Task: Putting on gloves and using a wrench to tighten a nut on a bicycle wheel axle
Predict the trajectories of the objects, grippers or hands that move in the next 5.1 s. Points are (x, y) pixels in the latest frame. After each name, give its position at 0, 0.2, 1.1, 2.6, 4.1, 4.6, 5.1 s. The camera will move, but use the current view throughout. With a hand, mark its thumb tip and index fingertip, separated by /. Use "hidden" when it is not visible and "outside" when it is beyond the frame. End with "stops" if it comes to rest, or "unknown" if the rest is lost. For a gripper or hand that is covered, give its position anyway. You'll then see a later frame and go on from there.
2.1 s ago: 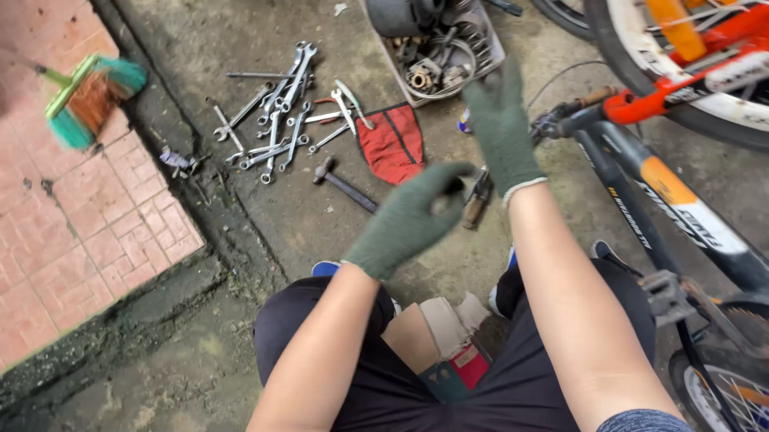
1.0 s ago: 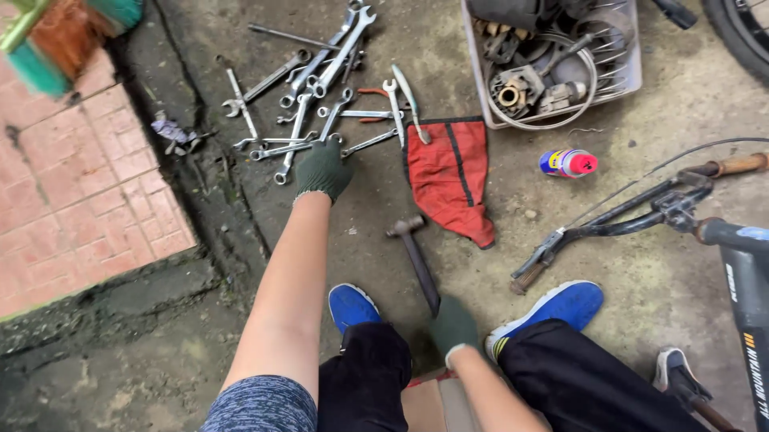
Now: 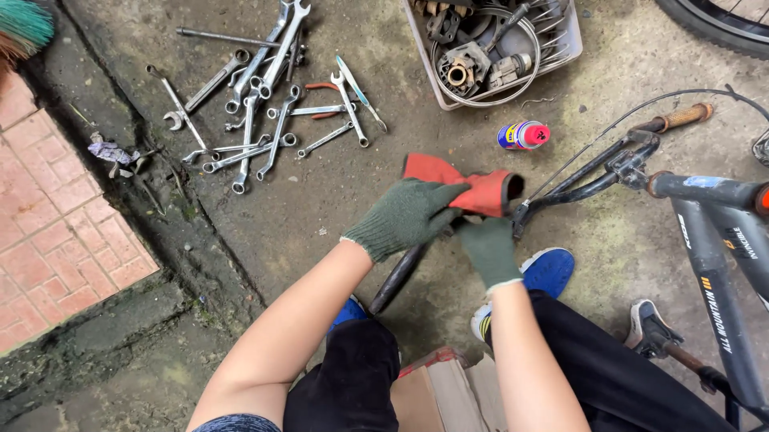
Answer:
red cloth with black trim: (466, 188) (455, 213) (450, 227) (459, 226) (503, 219) stops
large shiny combination wrench: (284, 50) (284, 50) (328, 62) (402, 143) stops
slim silver wrench: (179, 108) (179, 108) (179, 108) (179, 108) (179, 108) (192, 121) (326, 187)
large offset ring wrench: (258, 60) (258, 60) (258, 60) (267, 48) (376, 206) (366, 197) (366, 197)
left hand: (456, 211)/(464, 186) (436, 181)/(437, 168) (330, 94)/(315, 68) (267, 82)/(261, 44) (364, 209)/(360, 192) (224, 135)/(219, 143) (324, 221)/(328, 204)
right hand: (461, 213)/(465, 211) (466, 219)/(469, 203) (451, 248)/(457, 232) (458, 248)/(468, 243) (506, 236)/(517, 239) stops

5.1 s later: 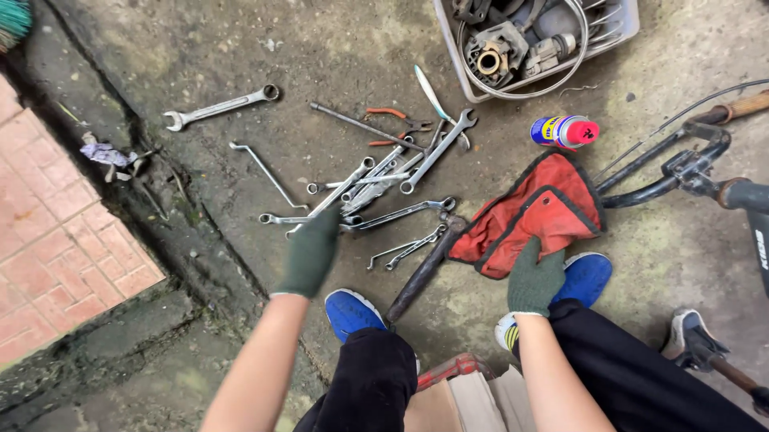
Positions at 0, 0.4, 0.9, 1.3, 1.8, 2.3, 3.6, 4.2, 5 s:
red cloth with black trim: (531, 218) (532, 216) (533, 199) (533, 199) (533, 199) (533, 199) (538, 218) (509, 257) (414, 303)
dull steel combination wrench: (222, 107) (222, 107) (250, 113) (405, 174) (402, 210) (402, 210) (402, 210) hidden hidden
white and teal toothbrush: (436, 103) (436, 103) (436, 103) (436, 103) (424, 97) (413, 111) (494, 138) stops
left hand: (338, 227)/(343, 209) (290, 139)/(282, 115) (260, 112)/(250, 113) (410, 182)/(407, 178) (355, 185)/(352, 177) (276, 183)/(270, 187) (445, 255)/(445, 237) (471, 253)/(460, 234) (363, 278)/(386, 230)
right hand: (536, 242)/(549, 238) (538, 238)/(549, 233) (545, 218)/(614, 215) (446, 172)/(453, 164) (433, 139)/(428, 107) (427, 129)/(424, 106) (488, 255)/(511, 223) (509, 268)/(496, 262) outside

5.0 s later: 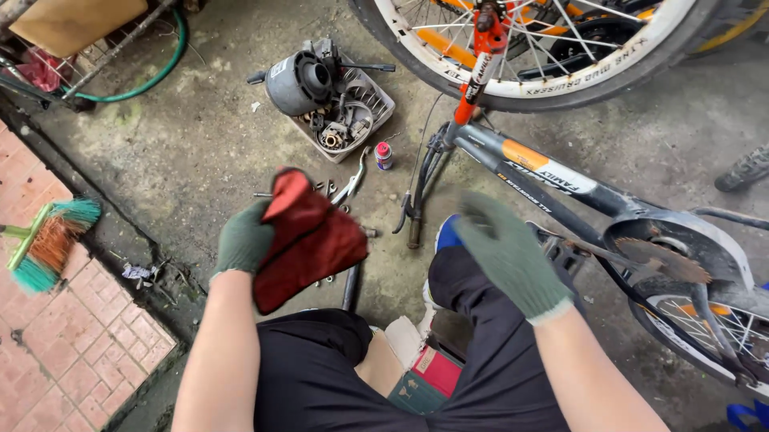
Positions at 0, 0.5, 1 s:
red cloth with black trim: (305, 240) (309, 277) (388, 272)
grey bicycle with red fork: (553, 178) (553, 178) (535, 169)
left hand: (268, 228)/(274, 202) (321, 225)/(301, 208) (457, 216)/(449, 189)
right hand: (472, 213)/(470, 202) (751, 295)/outside (671, 230)/(692, 208)

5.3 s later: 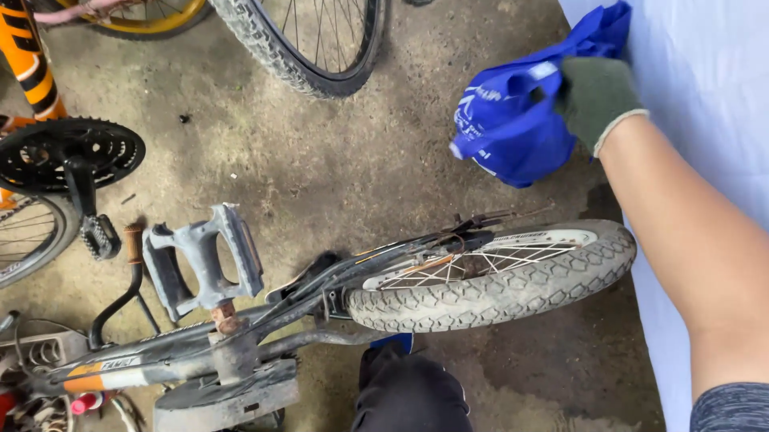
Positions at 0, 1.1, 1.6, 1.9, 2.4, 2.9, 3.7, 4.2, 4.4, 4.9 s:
blue fabric bag: (517, 120) (496, 157) (477, 60) (482, 55) (372, 127) stops
grey bicycle with red fork: (126, 372) (126, 372) (126, 372) (126, 372) (133, 362) (120, 376) (141, 357) (150, 347) (143, 356) (128, 373)
right hand: (551, 66)/(540, 77) (494, 94)/(488, 81) outside/(548, 5) (540, 23)/(539, 8) outside/(291, 417) (184, 409)/(192, 367) (244, 335)/(231, 293) (258, 331)/(252, 290) (234, 352)/(252, 299) (201, 240)/(208, 255)

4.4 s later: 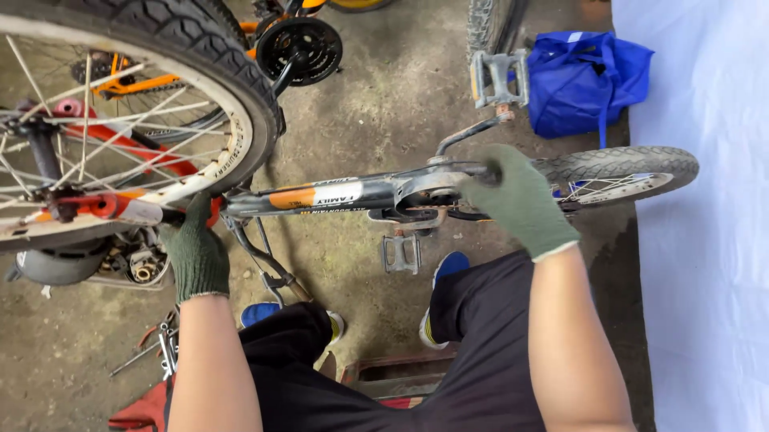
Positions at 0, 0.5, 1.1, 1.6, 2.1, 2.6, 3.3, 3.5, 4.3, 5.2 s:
grey bicycle with red fork: (339, 194) (337, 198) (364, 184) (383, 175) (372, 169) (377, 180) (372, 163) (382, 159) (362, 163) (379, 156)
left hand: (202, 176)/(184, 182) (207, 191)/(192, 199) (228, 182)/(218, 201) (261, 201)/(254, 221) (248, 191)/(248, 186) (260, 202)/(262, 220) (242, 207)/(228, 199) (165, 264)/(149, 263) (20, 284)/outside (3, 302)/outside
right hand: (456, 178)/(473, 153) (498, 93)/(488, 106) (500, 51)/(499, 83) (496, 31)/(492, 39) (440, 34)/(449, 38) (432, 32)/(435, 26) (442, 29)/(447, 40) (449, 33)/(459, 58) (221, 28)/(213, 2) (161, 239)/(113, 230)

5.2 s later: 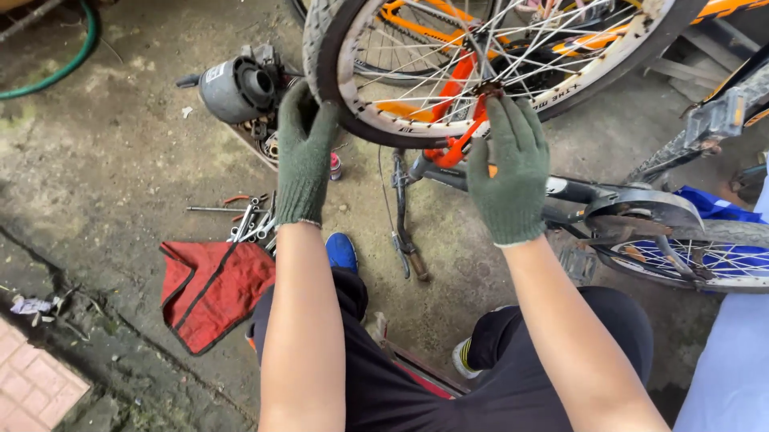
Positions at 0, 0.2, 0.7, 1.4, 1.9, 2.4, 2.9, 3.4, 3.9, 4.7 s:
red cloth with black trim: (211, 290) (211, 290) (211, 290) (213, 297) (210, 305) (200, 306) (214, 378) (251, 346) stops
grey bicycle with red fork: (555, 192) (508, 187) stops
left hand: (328, 104)/(304, 80) (253, 135)/(238, 113) (277, 301)/(276, 304) (276, 311)/(267, 295) (267, 323)/(255, 329) (227, 295)/(227, 288) (168, 365)/(169, 355) (277, 279)/(262, 269) (280, 248)/(275, 236) (255, 248)/(244, 240)
right hand: (482, 139)/(485, 111) (504, 186)/(508, 169) (506, 232)/(498, 232) (486, 271)/(487, 270) (481, 268)/(481, 266) (468, 265)/(468, 264) stops

